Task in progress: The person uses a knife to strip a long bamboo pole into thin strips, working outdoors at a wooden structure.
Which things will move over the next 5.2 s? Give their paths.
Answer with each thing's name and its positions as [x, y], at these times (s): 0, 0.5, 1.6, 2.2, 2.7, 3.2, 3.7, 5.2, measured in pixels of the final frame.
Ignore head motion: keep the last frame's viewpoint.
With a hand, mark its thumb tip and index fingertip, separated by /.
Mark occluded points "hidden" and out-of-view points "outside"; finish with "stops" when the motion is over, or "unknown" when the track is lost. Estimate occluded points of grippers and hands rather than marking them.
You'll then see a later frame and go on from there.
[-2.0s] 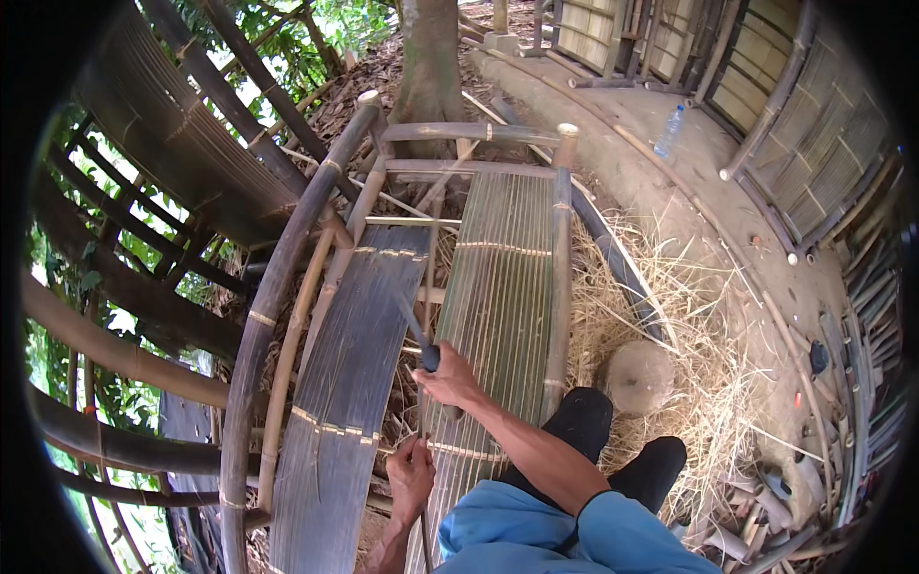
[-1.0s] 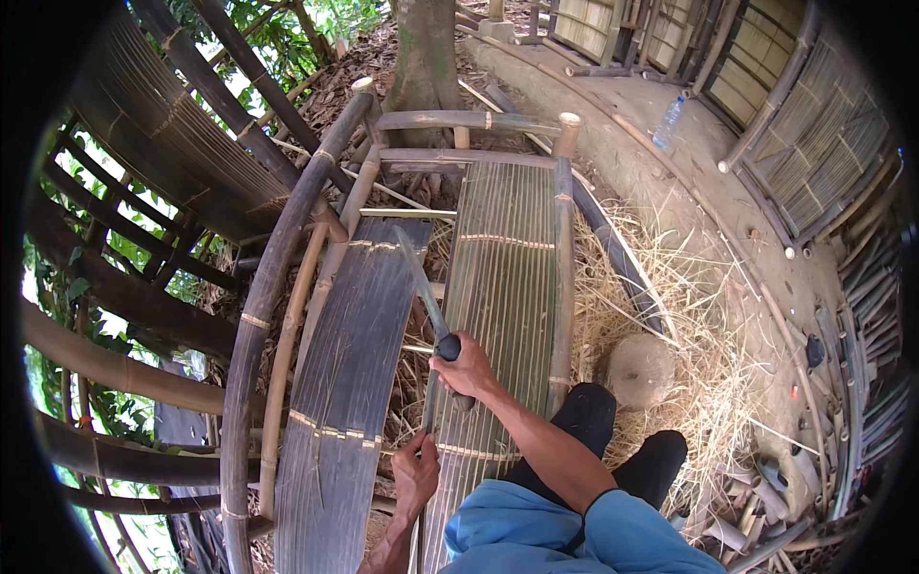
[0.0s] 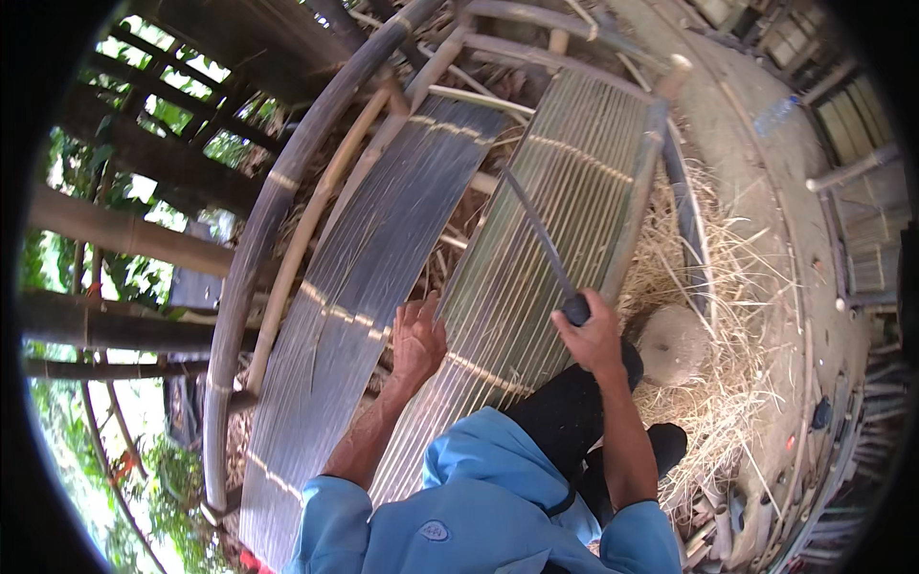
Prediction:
large knife with black handle: [554, 264] [533, 368] [522, 386] [522, 386] [522, 386] [522, 386] [522, 386] [563, 351]
thin dark bamboo strip: [442, 294] [395, 401] [366, 487] [366, 490] [388, 453] [381, 439] [391, 429] [382, 405]
left hand: [438, 323]/[433, 298] [409, 448]/[371, 432] [340, 531]/[335, 542] [342, 528]/[344, 538] [350, 520]/[345, 527] [350, 513]/[345, 515] [383, 460]/[358, 452] [391, 412]/[373, 402]
right hand: [554, 314]/[569, 304] [558, 372]/[551, 354] [384, 449]/[375, 436] [381, 451]/[376, 443] [385, 413]/[376, 391] [406, 381]/[402, 354] [409, 391]/[403, 356] [550, 406]/[552, 385]

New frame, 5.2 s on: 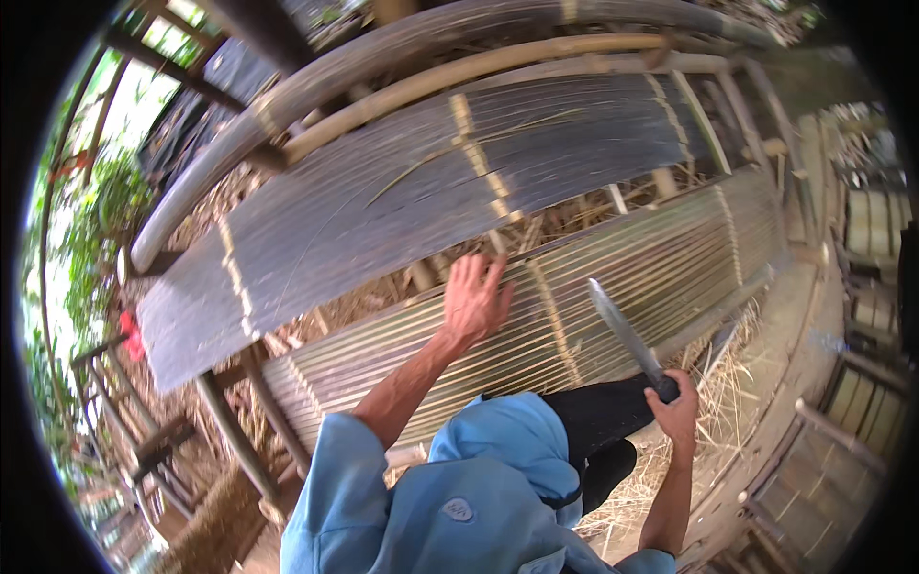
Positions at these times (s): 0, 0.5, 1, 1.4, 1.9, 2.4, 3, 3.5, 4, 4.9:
large knife with black handle: [636, 346] [643, 352] [630, 349] [631, 346] [611, 341] [589, 336] [585, 324] [587, 324] [586, 329] [723, 178]
thin dark bamboo strip: [495, 267] [451, 298] [420, 307] [421, 300] [463, 269] [530, 248] [560, 242] [566, 247] [536, 241] [542, 223]
left hand: [510, 285]/[503, 258] [523, 304]/[508, 269] [507, 304]/[485, 273] [508, 301]/[480, 259] [454, 278]/[446, 262] [523, 255]/[509, 250] [524, 275]/[523, 252] [540, 272]/[540, 252] [504, 250]/[495, 257] [518, 234]/[495, 241]
right hand: [650, 391]/[666, 375] [627, 407]/[639, 400] [609, 404]/[619, 399] [612, 395]/[623, 390] [616, 377]/[629, 366] [644, 355]/[650, 337] [651, 340]/[667, 308] [661, 358]/[675, 332] [645, 345]/[659, 318] [744, 184]/[740, 180]

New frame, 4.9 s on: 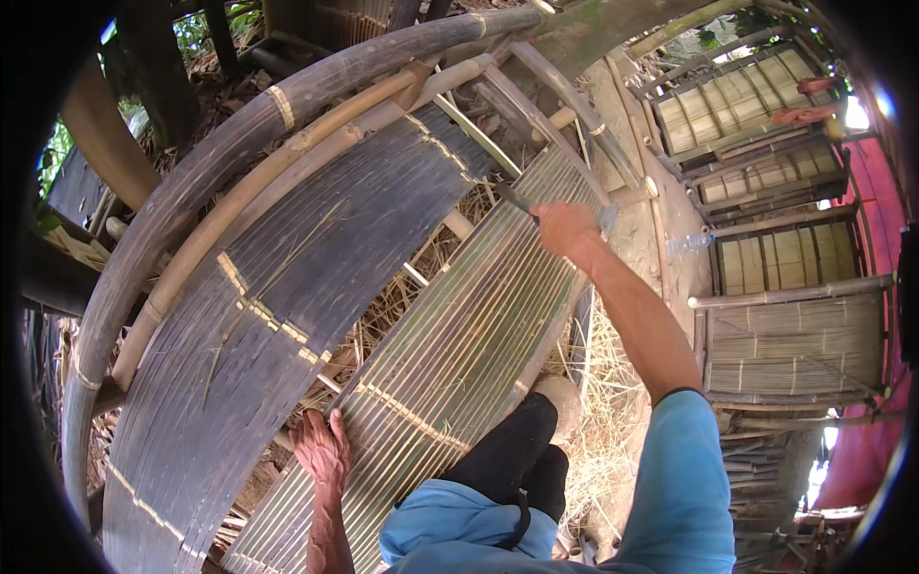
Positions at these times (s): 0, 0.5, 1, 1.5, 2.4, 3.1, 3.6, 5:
large knife with black handle: [523, 205] [517, 233] [519, 253] [505, 260] [544, 372] [628, 372] [712, 387] [720, 524]
long green bamboo strip: hidden hidden hidden [314, 477] [314, 477] [551, 326] [711, 335] [703, 508]
thin dark bamboo strip: [350, 383] [328, 417] [291, 510] [305, 479] [326, 412] [564, 357] stops
left hand: [334, 410]/[319, 420] [331, 439]/[314, 431] [298, 521]/[265, 520] [265, 548]/[246, 545] [372, 435]/[362, 431] [483, 520]/[470, 509] [749, 326]/[740, 325] [709, 548]/[700, 540]
right hand: [547, 224]/[540, 219] [527, 250]/[520, 237] [553, 284]/[536, 254] [535, 291]/[522, 262] [535, 413]/[546, 401] [626, 435]/[657, 392] [679, 444]/[676, 421] [716, 523]/[704, 514]

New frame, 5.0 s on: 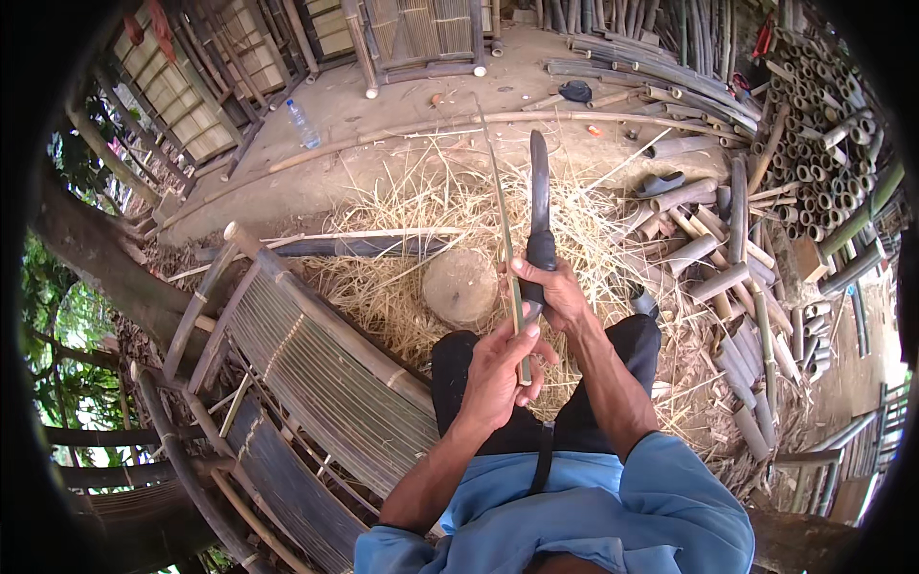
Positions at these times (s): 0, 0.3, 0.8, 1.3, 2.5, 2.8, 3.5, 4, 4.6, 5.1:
large knife with black handle: [540, 218] [551, 231] [572, 223] [607, 288] [456, 334] [441, 339] [472, 320] [423, 379] [453, 306] [468, 319]
long green bamboo strip: [508, 251] [512, 260] [525, 229] [328, 160] [416, 376] [421, 388] [422, 389] [421, 395] [424, 371] [425, 382]
left hand: [529, 328]/[533, 307] [521, 351]/[553, 340] [588, 450]/[591, 435] [161, 51]/[223, 22] [404, 477]/[402, 414] [411, 457]/[419, 425] [398, 443]/[421, 414] [396, 445]/[423, 422] [384, 416]/[408, 402] [387, 405]/[411, 403]
right hand: [520, 253]/[511, 261] [532, 258]/[522, 264] [543, 329]/[539, 293] [604, 400]/[595, 372] [492, 366]/[499, 343] [483, 369]/[486, 338] [488, 338]/[496, 323] [481, 390]/[478, 364] [488, 331]/[494, 320] [486, 335]/[495, 324]

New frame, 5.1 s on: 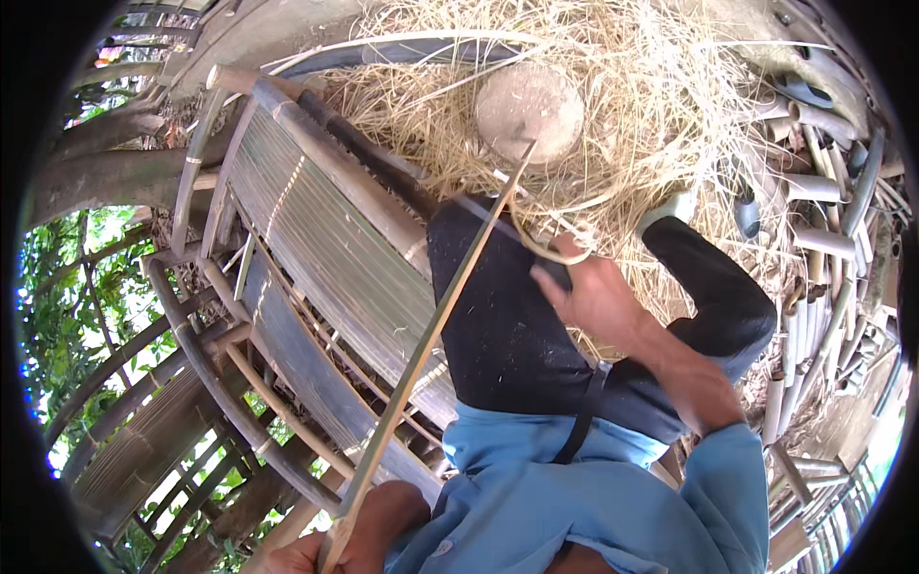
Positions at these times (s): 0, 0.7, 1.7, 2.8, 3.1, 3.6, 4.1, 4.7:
large knife with black handle: [514, 234] [483, 302] [472, 304] [476, 274] [496, 222] [483, 230] [545, 206] [530, 202]
long green bamboo strip: [416, 362] [421, 367] [426, 353] [418, 332] [425, 314] hidden hidden [421, 318]
right hand: [540, 275]/[560, 255] [521, 334]/[544, 312] [515, 339]/[541, 320] [516, 303]/[534, 280] [527, 282]/[537, 254] [532, 260]/[541, 236] [555, 234]/[571, 212] [540, 241]/[540, 228]

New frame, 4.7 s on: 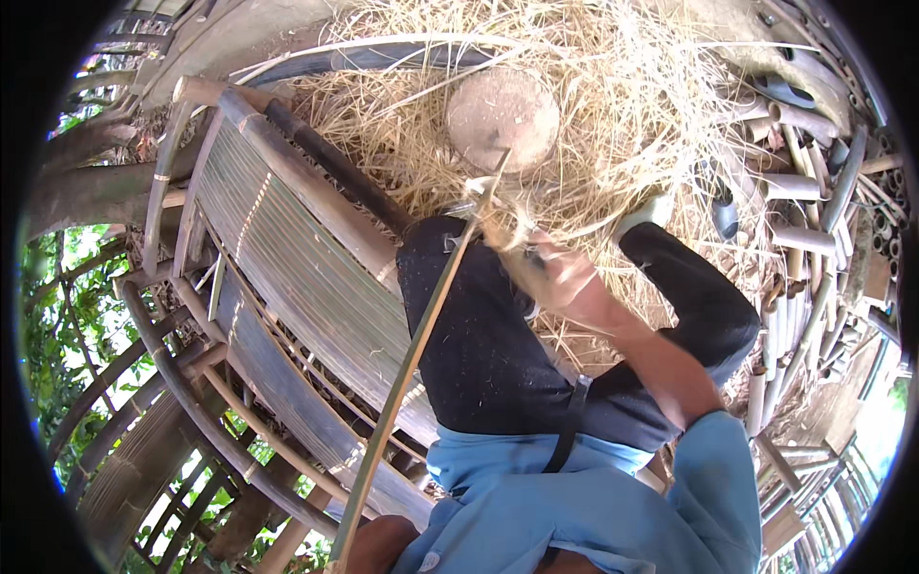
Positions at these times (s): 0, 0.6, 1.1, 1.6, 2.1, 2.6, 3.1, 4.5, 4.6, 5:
large knife with black handle: [510, 244] [479, 271] [459, 250] [538, 218] [542, 235] hidden hidden [201, 553] [242, 532] outside
long green bamboo strip: [404, 373] [417, 365] [409, 363] [416, 369] [414, 390] hidden hidden outside outside hidden
right hand: [520, 285]/[521, 270] [517, 300]/[526, 276] [522, 268]/[533, 243] [549, 264]/[561, 247] [552, 274]/[569, 254] outside/[820, 498] unknown

